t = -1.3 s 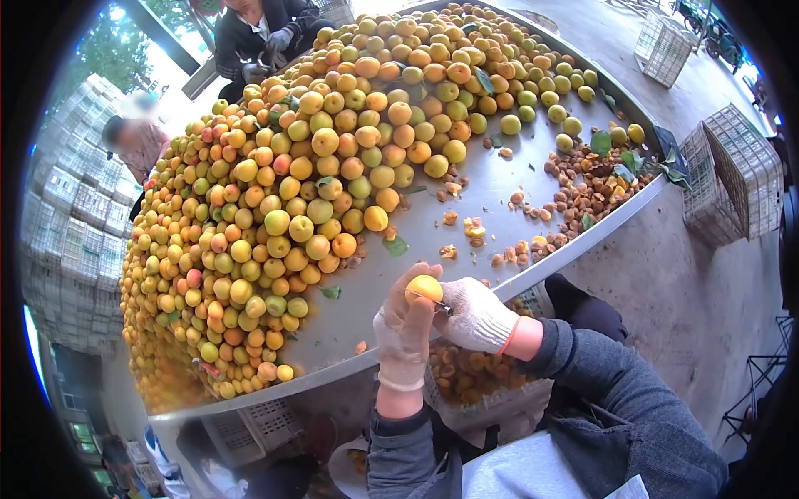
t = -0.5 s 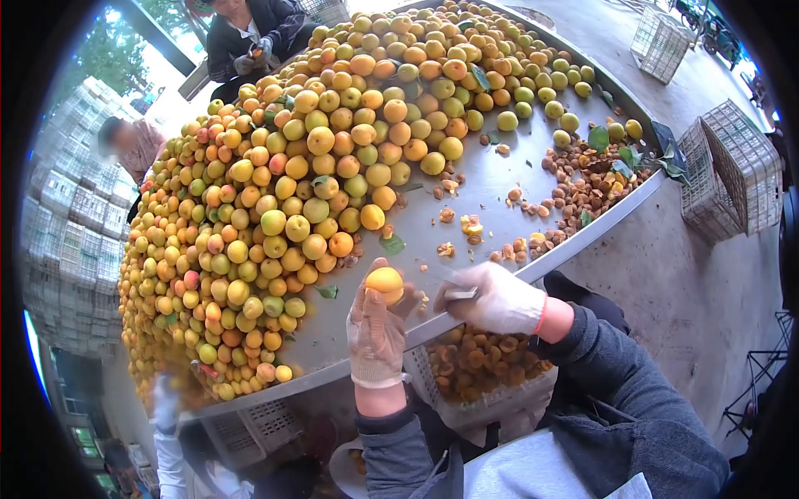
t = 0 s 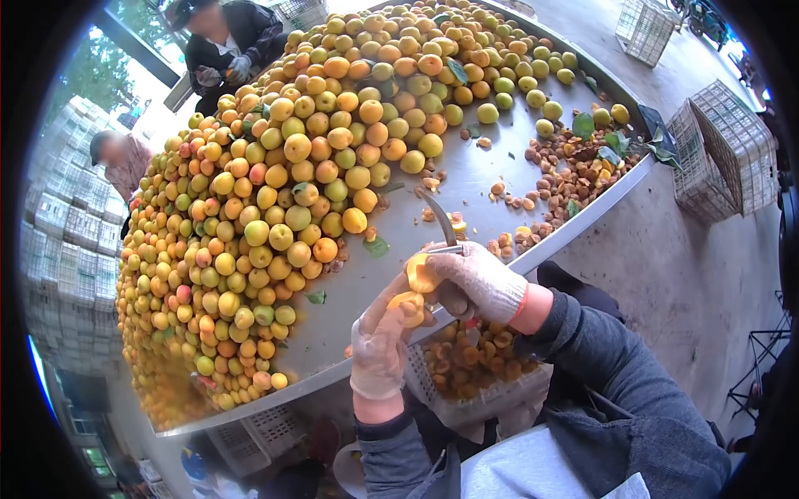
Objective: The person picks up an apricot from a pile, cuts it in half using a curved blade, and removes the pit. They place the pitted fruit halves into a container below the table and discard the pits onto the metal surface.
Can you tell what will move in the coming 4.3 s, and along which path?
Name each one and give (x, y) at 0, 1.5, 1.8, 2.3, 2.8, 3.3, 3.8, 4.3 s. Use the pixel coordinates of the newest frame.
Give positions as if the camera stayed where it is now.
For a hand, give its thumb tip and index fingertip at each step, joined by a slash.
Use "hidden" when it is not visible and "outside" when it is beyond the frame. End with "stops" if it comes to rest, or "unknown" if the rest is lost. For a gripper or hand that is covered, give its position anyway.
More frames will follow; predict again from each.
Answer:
curved-blade knife: (449, 242) (482, 214) (436, 262) (408, 299) (410, 302) (416, 300) stops
yellow-green apricot: hidden (321, 264) (346, 285) (365, 287) (381, 296) (385, 294) stops
small golden apricot: hidden (340, 277) (389, 281) hidden hidden hidden hidden hidden
left hand: (400, 302)/(408, 276) (333, 262)/(312, 247) (333, 291)/(338, 260) (344, 293)/(360, 266) (390, 304)/(375, 274) (393, 306)/(383, 272) (405, 307)/(383, 268) (414, 308)/(381, 268)
right hand: (432, 251)/(421, 270) (457, 230)/(447, 219) (423, 291)/(414, 281) (405, 314)/(397, 311) (404, 313)/(398, 308) (409, 313)/(399, 303) (408, 313)/(398, 301) (409, 317)/(400, 311)

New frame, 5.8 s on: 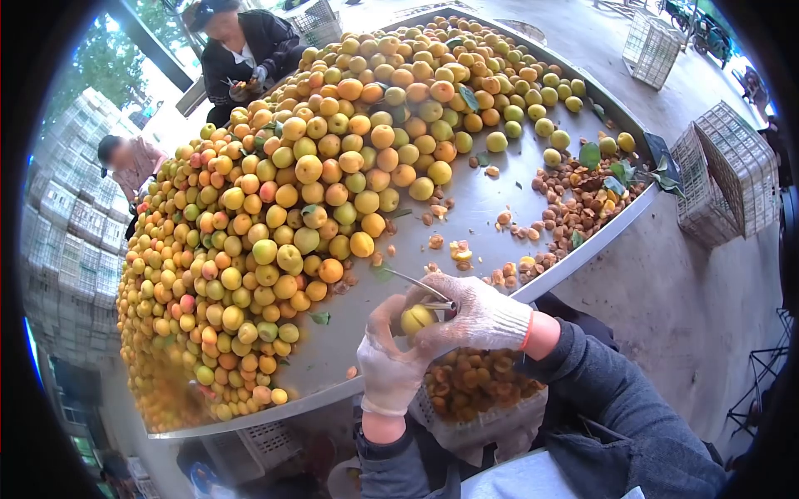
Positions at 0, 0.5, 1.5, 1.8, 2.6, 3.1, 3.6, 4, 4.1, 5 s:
curved-blade knife: (439, 297) (434, 287) (492, 245) (516, 254) (470, 245) (478, 245) (410, 325) (437, 264) (437, 266) (471, 243)
yellow-green apricot: (418, 321) (415, 314) (409, 323) (432, 326) (433, 332) (429, 337) (403, 327) (382, 319) (382, 317) hidden
left hand: (444, 331)/(402, 298) (407, 317)/(393, 297) (382, 310)/(409, 297) (404, 312)/(431, 304) (424, 314)/(429, 304) (424, 316)/(431, 312) (370, 304)/(377, 292) (361, 314)/(377, 295) (360, 313)/(374, 294) (399, 320)/(380, 310)
right hand: (427, 339)/(418, 301) (413, 323)/(407, 306) (445, 265)/(438, 257) (460, 254)/(454, 240) (416, 251)/(416, 238) (440, 254)/(434, 243) (401, 339)/(393, 314) (424, 274)/(427, 254) (423, 280)/(425, 265) (446, 268)/(450, 258)

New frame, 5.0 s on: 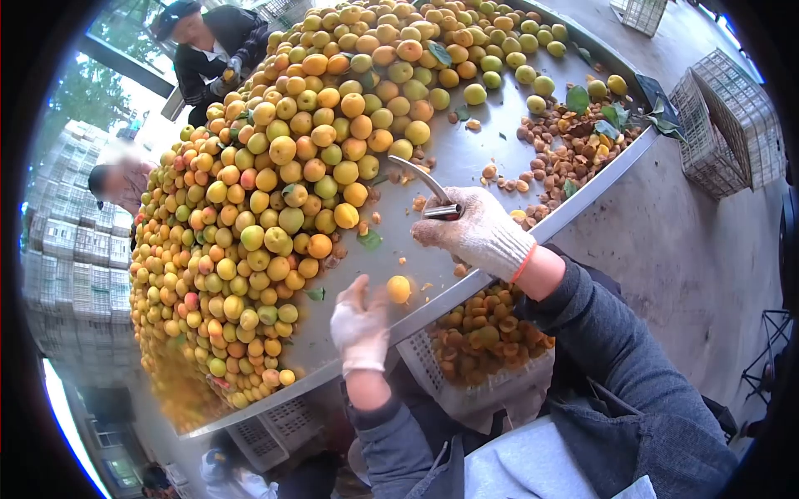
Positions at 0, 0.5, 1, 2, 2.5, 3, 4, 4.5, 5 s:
curved-blade knife: (443, 202) (424, 248) (394, 296) (398, 300) (396, 302) (400, 299) (401, 296) (392, 289) (397, 269)
small golden apricot: (398, 289) (380, 278) (344, 289) (361, 299) (362, 299) (364, 297) (364, 295) (376, 298) (377, 298)
left hand: (384, 289)/(367, 280) (388, 303)/(363, 256) (334, 304)/(343, 269) (372, 310)/(366, 277) (375, 309)/(369, 282) (389, 305)/(371, 275) (378, 306)/(351, 275) (403, 297)/(365, 274) (387, 300)/(361, 265)
right hand: (417, 231)/(424, 220) (414, 275)/(412, 265) (388, 308)/(381, 298) (391, 304)/(379, 296) (391, 304)/(375, 294) (396, 306)/(376, 292) (395, 304)/(378, 294) (396, 315)/(390, 309) (390, 295)/(378, 273)

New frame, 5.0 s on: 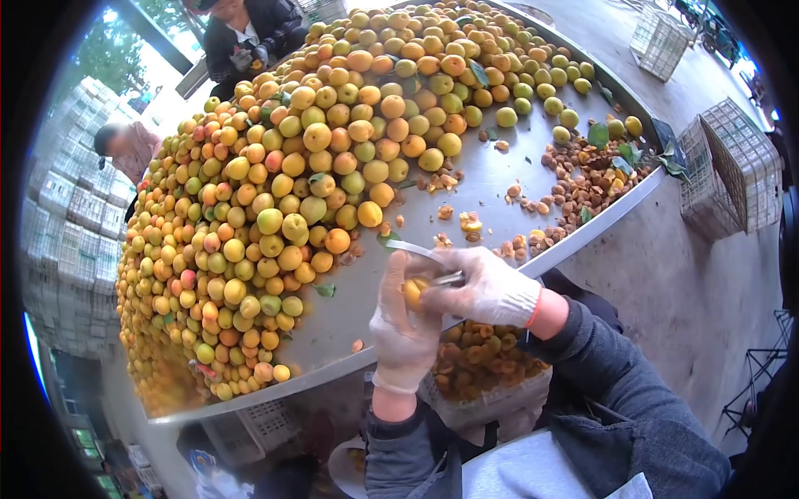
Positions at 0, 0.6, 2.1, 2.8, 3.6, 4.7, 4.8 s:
curved-blade knife: (439, 266) (520, 207) (412, 288) (449, 246) (497, 193) (438, 304) (429, 299)
small golden apricot: (416, 293) (396, 302) hidden (405, 298) hidden hidden hidden
yellow apricot: (370, 213) (370, 213) (370, 213) (370, 213) (386, 224) (406, 290) (404, 292)
left hand: (421, 297)/(400, 259) (353, 287)/(407, 265) (373, 276)/(401, 271) (383, 281)/(415, 277) (399, 228)/(382, 207) (433, 292)/(399, 268) (430, 297)/(397, 268)
right hand: (431, 290)/(417, 268) (465, 242)/(453, 229) (411, 293)/(410, 277) (424, 283)/(418, 270) (479, 211)/(471, 201) (434, 306)/(421, 294) (431, 308)/(416, 294)

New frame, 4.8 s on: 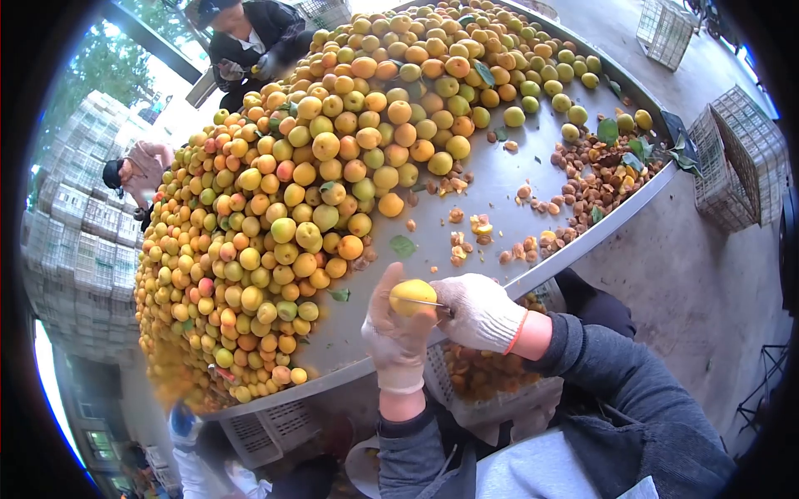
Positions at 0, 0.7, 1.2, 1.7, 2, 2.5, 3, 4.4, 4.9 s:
curved-blade knife: (438, 304) (440, 311) (441, 311) (441, 309) (438, 307) (426, 307) (524, 215) hidden hidden
yellow apricot: (413, 298) (408, 308) (410, 307) (410, 306) (411, 304) (408, 302) (424, 313) (420, 294) (418, 319)
left hand: (437, 304)/(405, 275) (428, 313)/(414, 286) (437, 316)/(408, 281) (436, 317)/(404, 279) (444, 316)/(401, 278) (417, 309)/(396, 274) (400, 289)/(426, 276) (388, 275)/(399, 262) (404, 300)/(410, 284)
right hand: (440, 313)/(425, 300) (434, 318)/(420, 303) (430, 317)/(422, 308) (429, 318)/(419, 308) (430, 325)/(421, 313) (420, 335)/(413, 333) (468, 234)/(459, 219) (441, 272)/(440, 263) (481, 207)/(473, 191)

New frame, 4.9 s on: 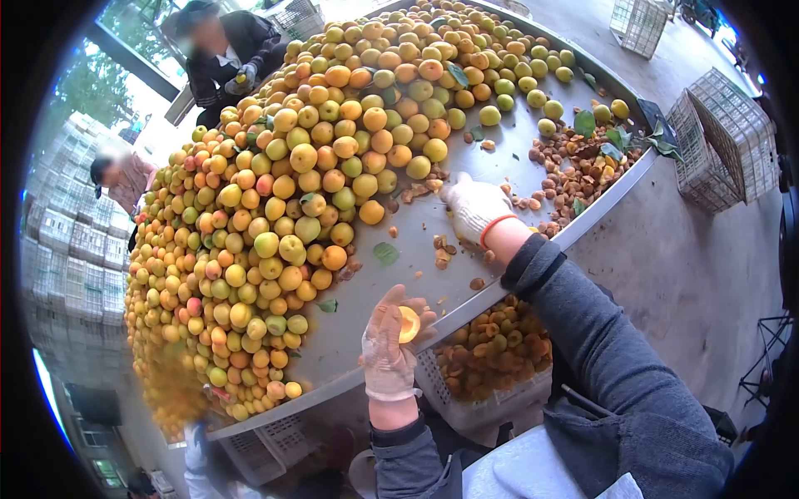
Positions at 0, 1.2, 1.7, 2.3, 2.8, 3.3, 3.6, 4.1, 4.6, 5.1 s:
curved-blade knife: hidden (484, 177) (447, 223) (411, 302) (409, 306) (416, 310) (427, 311) stops
orange apricot: (333, 257) (336, 258) (346, 283) (366, 290) (383, 299) (389, 304) (402, 306) stops
left hand: (391, 306)/(396, 290) (333, 255)/(323, 244) (344, 287)/(343, 264) (334, 298)/(365, 273) (378, 305)/(367, 281) (411, 317)/(387, 281) (431, 316)/(389, 286) (411, 316)/(387, 285) (414, 315)/(390, 282) (414, 318)/(381, 285)
right hand: (461, 208)/(453, 193) (461, 206)/(454, 200) (434, 255)/(424, 245) (406, 319)/(398, 303) (406, 317)/(395, 307) (405, 325)/(395, 314) (413, 329)/(399, 317) (418, 319)/(398, 306) (422, 324)/(405, 307) (412, 323)/(399, 315)

